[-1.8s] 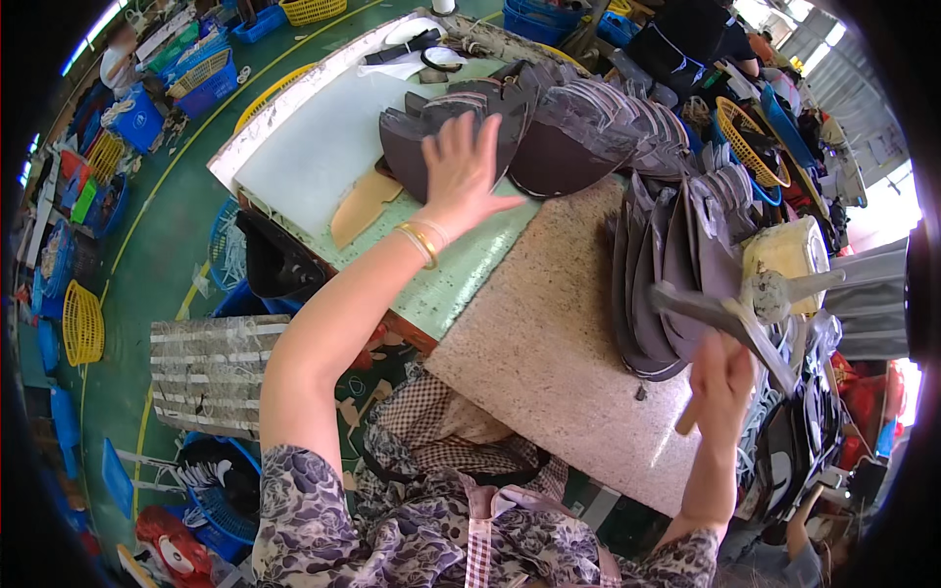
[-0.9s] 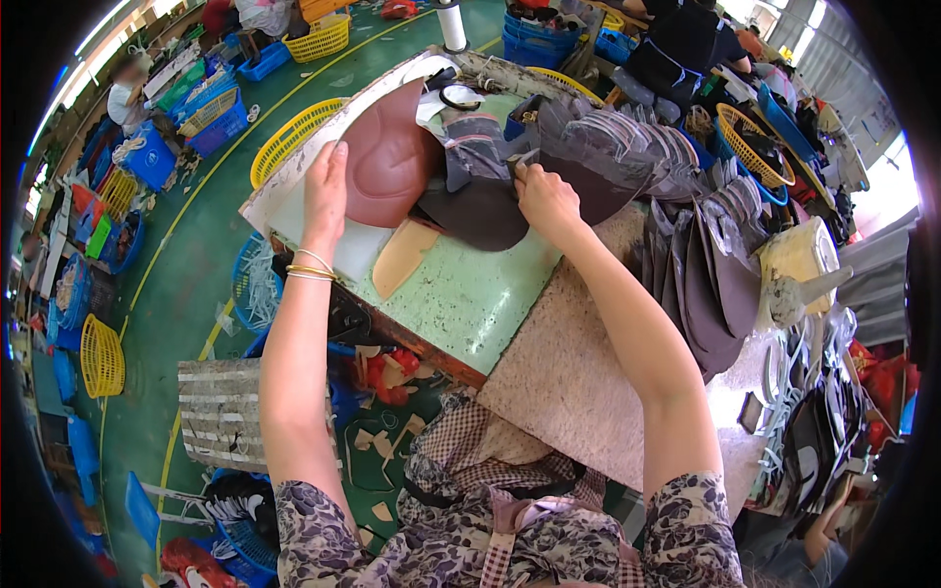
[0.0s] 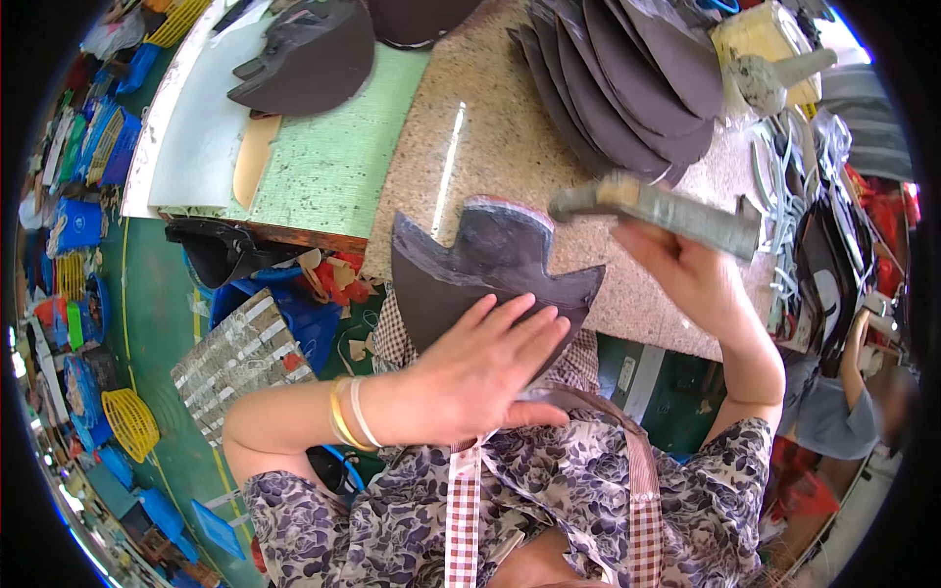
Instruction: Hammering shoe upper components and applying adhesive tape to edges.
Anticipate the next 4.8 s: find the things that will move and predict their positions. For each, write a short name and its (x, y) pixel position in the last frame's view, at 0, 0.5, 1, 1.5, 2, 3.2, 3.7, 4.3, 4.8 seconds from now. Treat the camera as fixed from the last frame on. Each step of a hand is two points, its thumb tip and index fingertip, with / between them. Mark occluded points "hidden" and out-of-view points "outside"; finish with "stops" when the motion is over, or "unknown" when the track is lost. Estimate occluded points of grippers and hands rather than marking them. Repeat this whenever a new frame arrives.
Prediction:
hammer with wooden handle: (635, 203) (590, 336) (574, 307) (577, 280) (576, 273) (585, 251) (583, 244) (590, 277) (579, 257)
dark brown shoe upper: (485, 287) (495, 312) (490, 316) (488, 302) (486, 300) (486, 294) (475, 293) (516, 294) (493, 293)
left hand: (550, 382)/(561, 318) (506, 266)/(535, 238) (488, 251)/(507, 229) (477, 260)/(502, 238) (469, 264)/(491, 237) (467, 268)/(478, 244) (470, 249)/(471, 235) (497, 256)/(509, 244) (481, 262)/(487, 245)
right hand: (617, 231)/(605, 198) (596, 350)/(599, 317) (582, 336)/(581, 296) (579, 315)/(578, 273) (571, 298)/(580, 265) (566, 273)/(574, 247) (589, 277)/(580, 249) (598, 290)/(598, 264) (579, 277)/(580, 248)

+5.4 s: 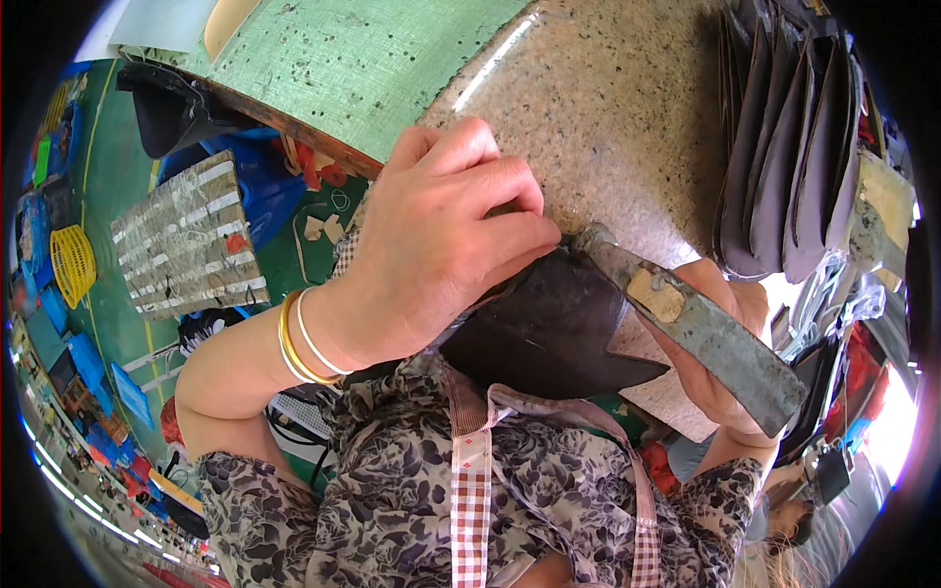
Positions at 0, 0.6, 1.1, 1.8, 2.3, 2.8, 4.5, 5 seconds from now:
hammer with wooden handle: (665, 303) (652, 300) (660, 284) (655, 305) (815, 286) (738, 82) (727, 147) (718, 129)
dark brown shoe upper: (544, 331) (547, 336) (546, 335) (544, 340) (549, 313) outside outside outside
dark brown shoe upper: outside outside outside outside outside outside (672, 100) (703, 15)
left hand: (522, 259)/(544, 231) (517, 275)/(538, 249) (512, 289)/(529, 256) (519, 282)/(528, 253) (445, 258)/(485, 194) unknown
right hand: (645, 320)/(662, 295) (644, 316)/(657, 299) (644, 314)/(652, 288) (637, 322)/(637, 284) (773, 307)/(784, 263) (706, 106)/(704, 92) (698, 110)/(707, 97) (645, 94)/(675, 63)

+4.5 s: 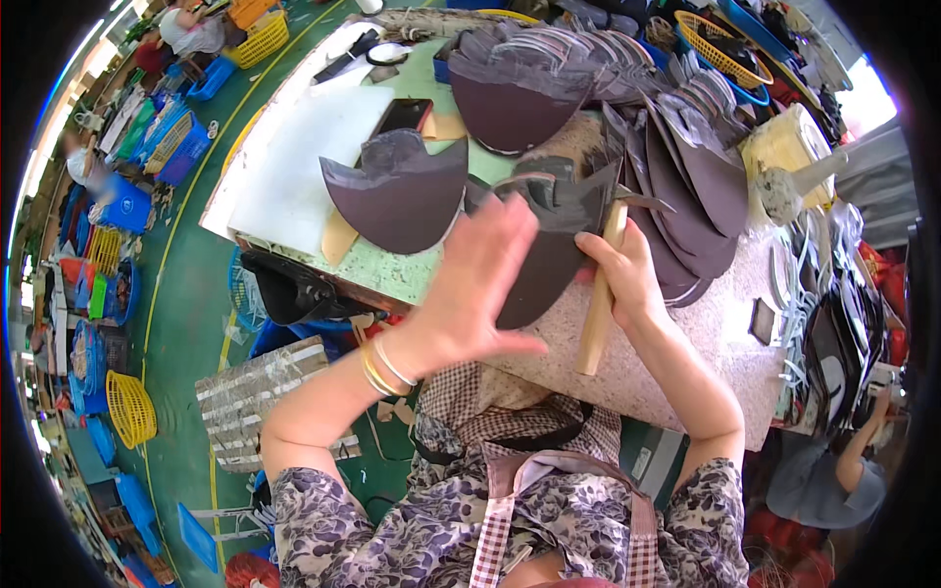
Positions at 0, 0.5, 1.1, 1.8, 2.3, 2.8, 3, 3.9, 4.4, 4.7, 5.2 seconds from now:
hammer with wooden handle: (612, 238) (606, 231) (630, 181) (636, 417) (602, 461) (606, 460) (617, 450) (611, 411) (634, 409) (647, 388) (645, 387)
dark brown shoe upper: (544, 243) (524, 203) (371, 216) (581, 399) (564, 397) (563, 385) (564, 387) (538, 401) (553, 401) stops
dark brown shoe upper: hidden (550, 241) (526, 200) (531, 214) stops
left hand: (519, 295)/(506, 200) (491, 214)/(493, 207) (351, 319)/(340, 264) (589, 375)/(598, 351) (587, 366)/(597, 352) (607, 328)/(612, 299) (597, 334)/(612, 298) (573, 360)/(592, 333) (573, 353)/(590, 341) (563, 355)/(588, 349) (561, 354)/(586, 338)
right hand: (580, 231)/(590, 217) (554, 240)/(568, 209) (590, 198)/(605, 162) (638, 441)/(641, 413) (626, 462)/(635, 451) (625, 462)/(632, 450) (630, 458)/(640, 444) (630, 421)/(630, 396) (635, 446)/(633, 402) (633, 425)/(640, 383) (635, 415)/(639, 381)

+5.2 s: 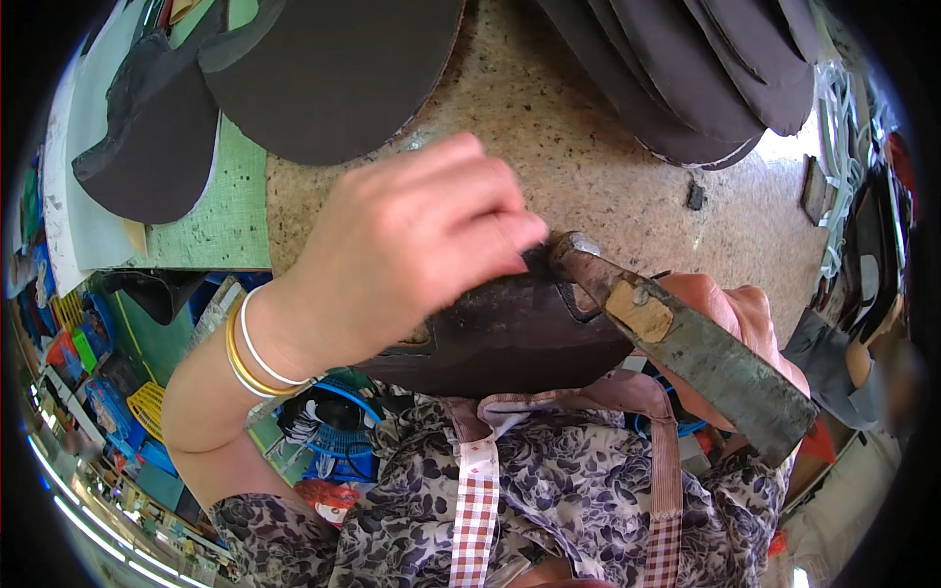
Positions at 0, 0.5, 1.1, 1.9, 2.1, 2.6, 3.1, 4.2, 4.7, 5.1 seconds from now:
hammer with wooden handle: (651, 316) (655, 298) (629, 309) (609, 305) (623, 284) (587, 283) (620, 261) (574, 308) (868, 203) (873, 300)
dark brown shoe upper: (507, 335) (521, 328) (521, 329) (555, 324) (562, 315) (555, 314) (569, 302) (583, 305) (581, 287) (740, 9)
left hand: (492, 260)/(532, 232) (478, 274)/(498, 245) (472, 267)/(467, 253) (452, 284)/(446, 264) (453, 300)/(451, 271) (434, 304)/(419, 269) (453, 316)/(431, 289) (483, 353)/(464, 320) (496, 429)/(539, 434) unknown
right hand: (633, 362)/(642, 308) (642, 344)/(637, 289) (635, 333)/(637, 299) (614, 310)/(609, 278) (610, 313)/(606, 279) (569, 311)/(577, 293) (596, 301)/(582, 275) (584, 282)/(556, 261) (813, 264)/(822, 220) (838, 287)/(853, 259)

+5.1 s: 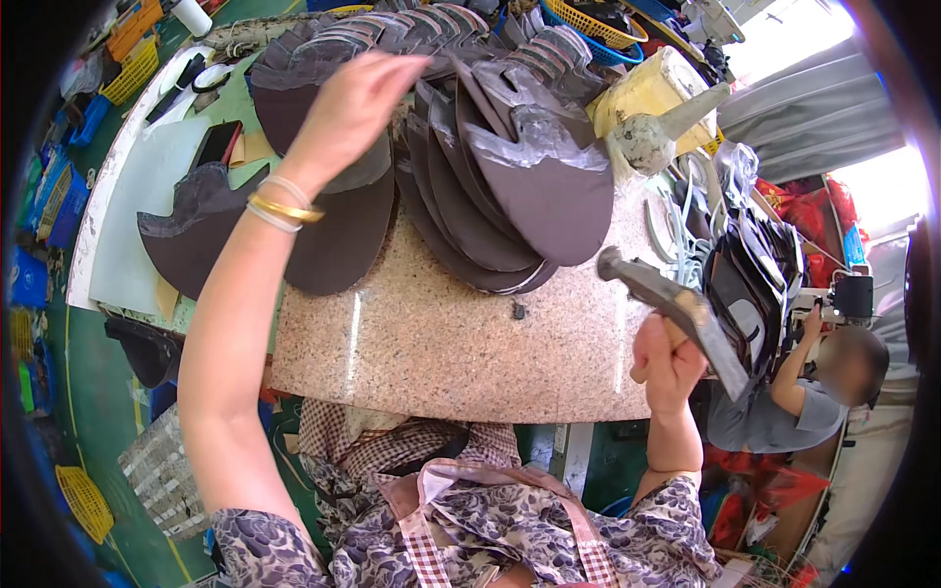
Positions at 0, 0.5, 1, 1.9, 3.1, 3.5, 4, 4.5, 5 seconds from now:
hammer with wooden handle: (684, 312) (618, 309) (543, 402) (522, 390) (495, 371) (476, 380) (514, 358) (484, 365) (469, 367)
dark brown shoe upper: (341, 220) (301, 265) (435, 416) (430, 428) (446, 429) (434, 432) (447, 421) stops
left hand: (405, 83)/(414, 73) (292, 234)/(300, 198) (440, 378)/(461, 345) (420, 369)/(442, 357) (399, 376)/(410, 360) (394, 378)/(396, 363) (405, 366)/(415, 351) (398, 379)/(403, 360) (395, 381)/(394, 360)
right hand: (647, 323)/(650, 298) (584, 335)/(587, 307) (542, 423)/(533, 399) (514, 413)/(515, 382) (489, 394)/(495, 376) (487, 387)/(483, 364) (504, 384)/(506, 367) (489, 397)/(481, 361) (473, 382)/(467, 352)

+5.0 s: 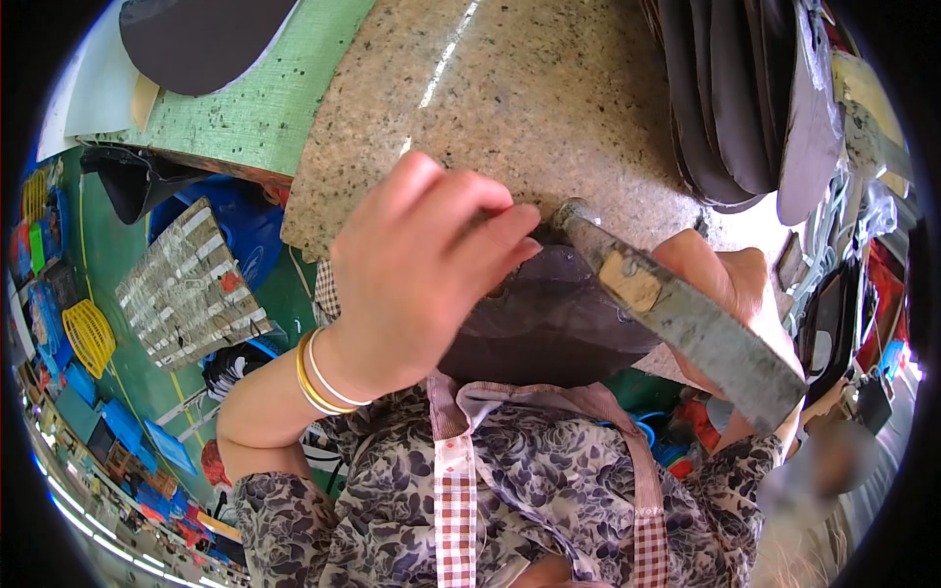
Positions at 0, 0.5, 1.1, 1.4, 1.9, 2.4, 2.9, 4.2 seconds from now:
hammer with wooden handle: (640, 288) (648, 273) (667, 273) (648, 267) (869, 372) (811, 338) (805, 333) (646, 268)
dark brown shoe upper: (198, 35) (198, 35) (198, 35) (198, 35) (198, 35) outside (365, 366) (505, 320)
dark brown shoe upper: (544, 319) (565, 317) (584, 307) (587, 310) (809, 282) (812, 80) stops
left hand: (502, 251)/(519, 223) (509, 267)/(520, 239) (520, 293)/(527, 261) (511, 336)/(530, 290) (795, 316)/(796, 296) outside (497, 199)/(601, 43) (531, 255)/(562, 232)
right hand: (634, 311)/(647, 265) (634, 309)/(644, 277) (631, 308)/(653, 282) (624, 306)/(634, 275) (877, 363)/(876, 345) (807, 326)/(807, 317) (786, 317)/(790, 305) (640, 320)/(629, 282)

